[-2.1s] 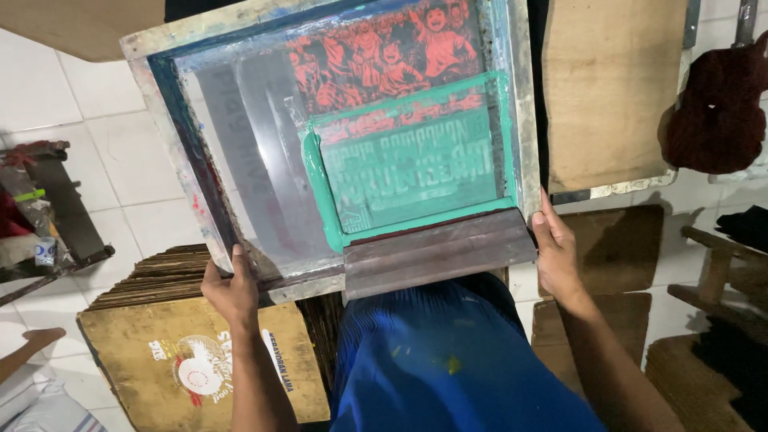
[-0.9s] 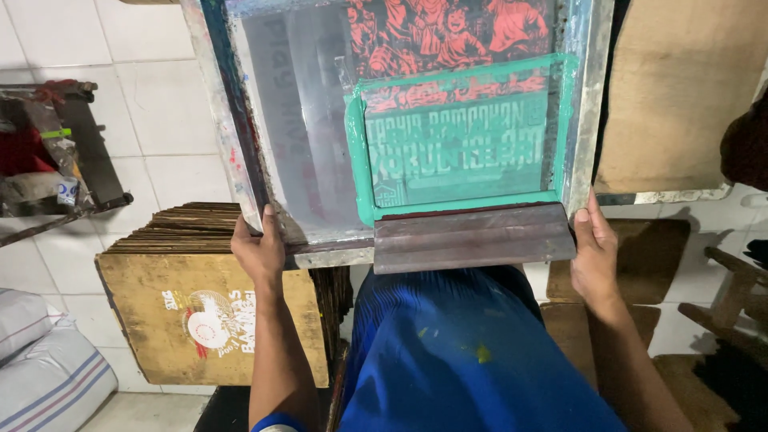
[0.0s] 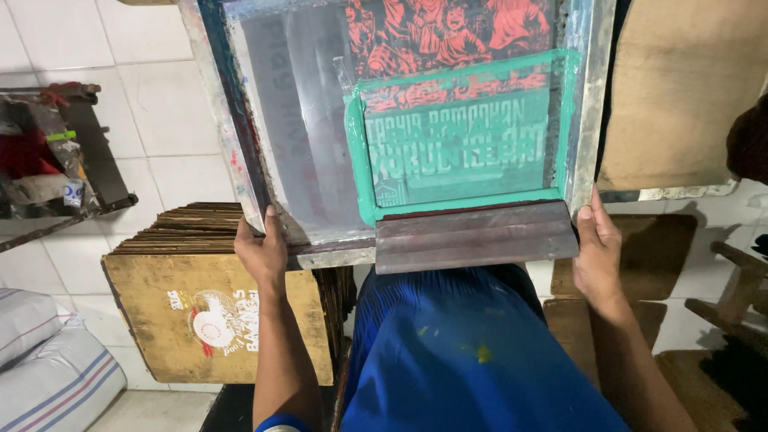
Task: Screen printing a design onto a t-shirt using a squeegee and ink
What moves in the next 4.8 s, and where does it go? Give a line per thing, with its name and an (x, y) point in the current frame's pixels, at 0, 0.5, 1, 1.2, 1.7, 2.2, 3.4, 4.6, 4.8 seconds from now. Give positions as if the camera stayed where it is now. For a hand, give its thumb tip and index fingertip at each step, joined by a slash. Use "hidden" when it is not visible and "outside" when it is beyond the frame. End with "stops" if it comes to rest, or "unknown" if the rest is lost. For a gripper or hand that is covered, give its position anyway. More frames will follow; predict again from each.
left hand: (275, 204)/(265, 208) (273, 206)/(264, 210) (272, 205)/(261, 209) (275, 206)/(262, 209) (275, 209)/(270, 211) (267, 217)/(236, 225) (342, 244)/(357, 247) (339, 246)/(362, 242) (339, 246)/(360, 238)
right hand: (585, 210)/(594, 187) (586, 210)/(596, 186) (589, 208)/(596, 183) (586, 211)/(590, 188) (611, 91)/(622, 56) (610, 87)/(622, 51) stops

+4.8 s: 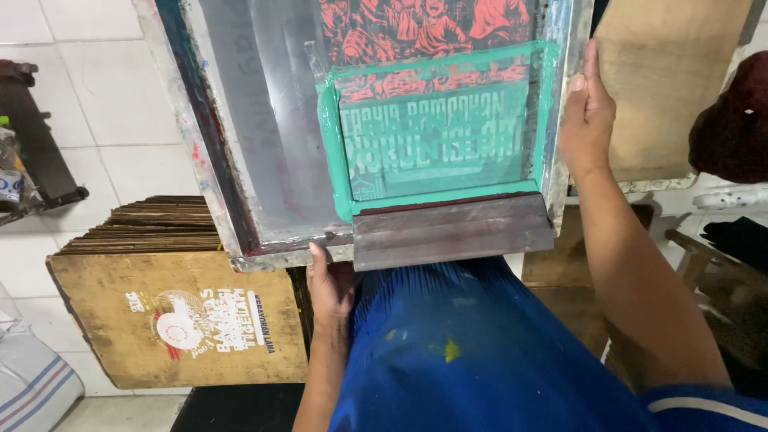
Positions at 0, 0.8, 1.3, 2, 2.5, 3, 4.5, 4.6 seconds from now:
metal screen printing frame with green ink: (374, 102) (377, 102) (377, 103) (369, 106) (358, 107) (357, 110) (383, 96) (384, 94)
dark brown squeegee: (451, 232) (451, 232) (451, 232) (451, 232) (451, 232) (451, 232) (460, 43) (459, 45)
left hand: (312, 243)/(333, 235) (311, 242)/(321, 267) (312, 243)/(320, 265) (328, 247)/(318, 230) (331, 245)/(326, 250) (327, 245)/(319, 269) (332, 246)/(324, 254) (334, 249)/(325, 253)
right hand: (581, 81)/(596, 44) (579, 79)/(593, 43) (579, 80)/(593, 44) (578, 80)/(591, 45) (577, 82)/(591, 46) (574, 82)/(596, 45) (447, 66)/(447, 37) (451, 69)/(457, 46)

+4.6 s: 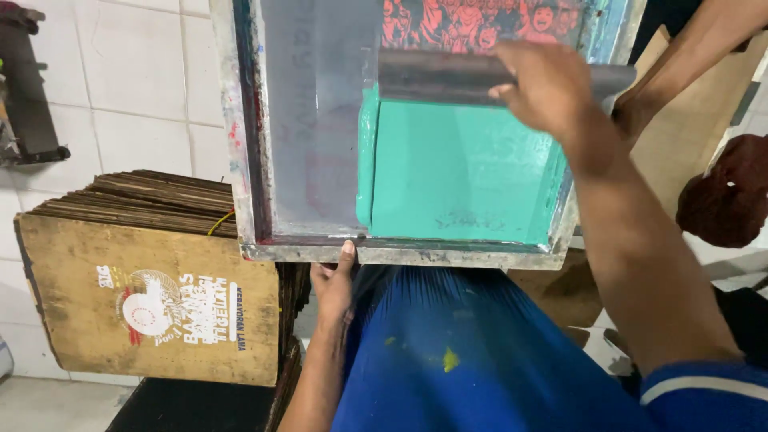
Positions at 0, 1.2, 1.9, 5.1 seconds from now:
metal screen printing frame with green ink: (420, 110) (421, 111) (422, 110) (238, 387)
dark brown squeegee: (504, 79) (505, 113) (476, 230) (436, 233)
right hand: (494, 99)/(504, 80) (501, 137)/(486, 117) (472, 238)/(461, 229) (444, 329)/(436, 296)

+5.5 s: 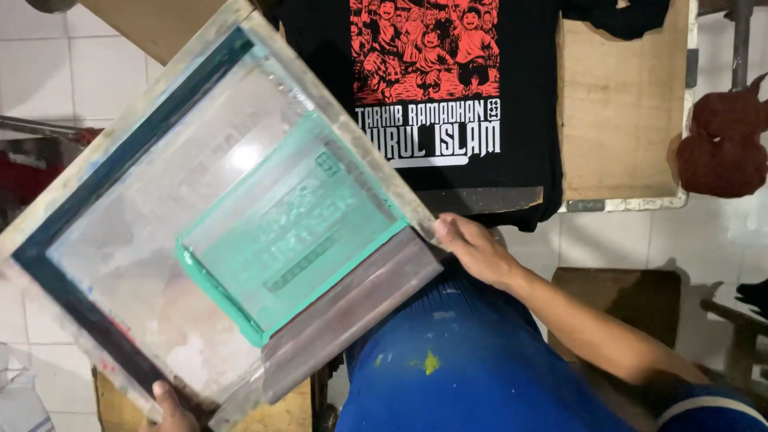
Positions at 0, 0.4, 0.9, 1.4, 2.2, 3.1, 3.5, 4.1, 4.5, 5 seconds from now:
metal screen printing frame with green ink: (222, 222) (350, 118) (379, 100) (377, 102) (390, 101) (389, 99) (385, 99) (384, 104) (384, 111) (373, 111)
left hand: (159, 384)/(163, 398) (238, 204)/(235, 224) (265, 167)/(259, 190) (267, 168)/(257, 188) (266, 165)/(257, 183) (266, 162)/(259, 186) (252, 170)/(247, 172) (303, 200)/(310, 217) (307, 219)/(310, 232) (310, 204)/(315, 220)
right hand: (440, 224)/(432, 239) (535, 191)/(529, 187) (547, 204)/(552, 186) (549, 205)/(553, 182) (542, 203)/(548, 179) (540, 208)/(546, 185) (543, 202)/(547, 180) (546, 198)/(549, 178) (547, 207)/(549, 186) (547, 179)/(545, 162)

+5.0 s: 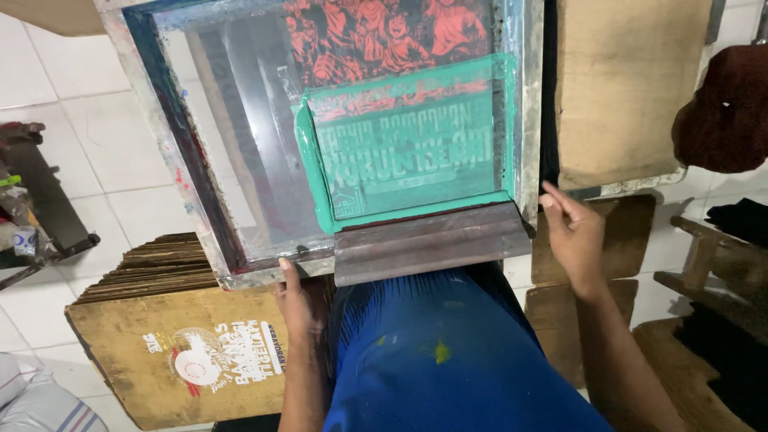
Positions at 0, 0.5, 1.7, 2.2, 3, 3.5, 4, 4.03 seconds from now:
metal screen printing frame with green ink: (336, 122) (336, 116) (338, 116) (358, 114) (359, 112) (351, 115) (343, 115) (343, 115)
left hand: (286, 255)/(294, 257) (292, 258)/(300, 264) (290, 261)/(293, 285) (294, 264)/(305, 280) (294, 263)/(298, 289) stops
right hand: (543, 202)/(541, 182) (542, 48)/(548, 18) (544, 47)/(548, 15) (544, 51)/(545, 21) (546, 45)/(551, 17) (547, 47)/(552, 22) stops

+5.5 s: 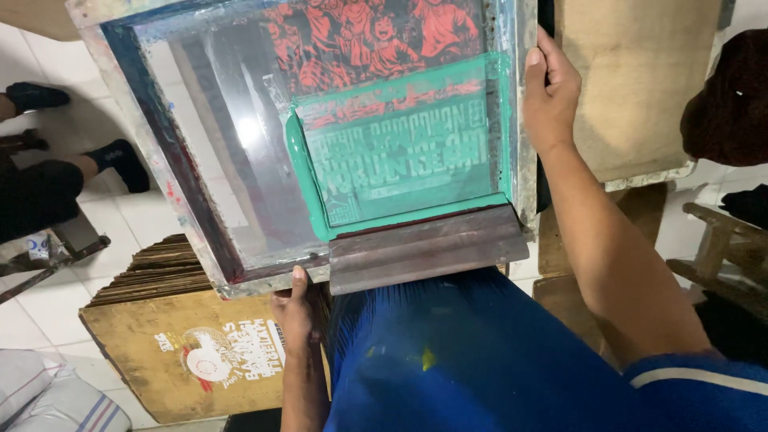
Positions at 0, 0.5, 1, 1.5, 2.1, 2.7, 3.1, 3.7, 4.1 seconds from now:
metal screen printing frame with green ink: (322, 130) (332, 129) (340, 129) (342, 129) (339, 131) (339, 128) (340, 130) (344, 127) (333, 127)
dark brown squeegee: (428, 250) (428, 250) (428, 250) (428, 250) (428, 250) (423, 252) (433, 225) (436, 218) (441, 224)
left hand: (298, 269)/(303, 273) (307, 264)/(295, 268) (306, 262)/(292, 264) (298, 270)/(291, 272) (299, 269)/(287, 272) (299, 258)/(287, 264) (301, 256)/(283, 267) (303, 262)/(286, 271) (293, 255)/(271, 267)
right hand: (537, 53)/(538, 29) (540, 128)/(546, 92) (538, 123)/(542, 113) (542, 122)/(547, 127) (509, 185)/(520, 168) (432, 275)/(431, 237) (426, 243)/(414, 225) (426, 230)/(417, 221) (430, 241)/(418, 230)

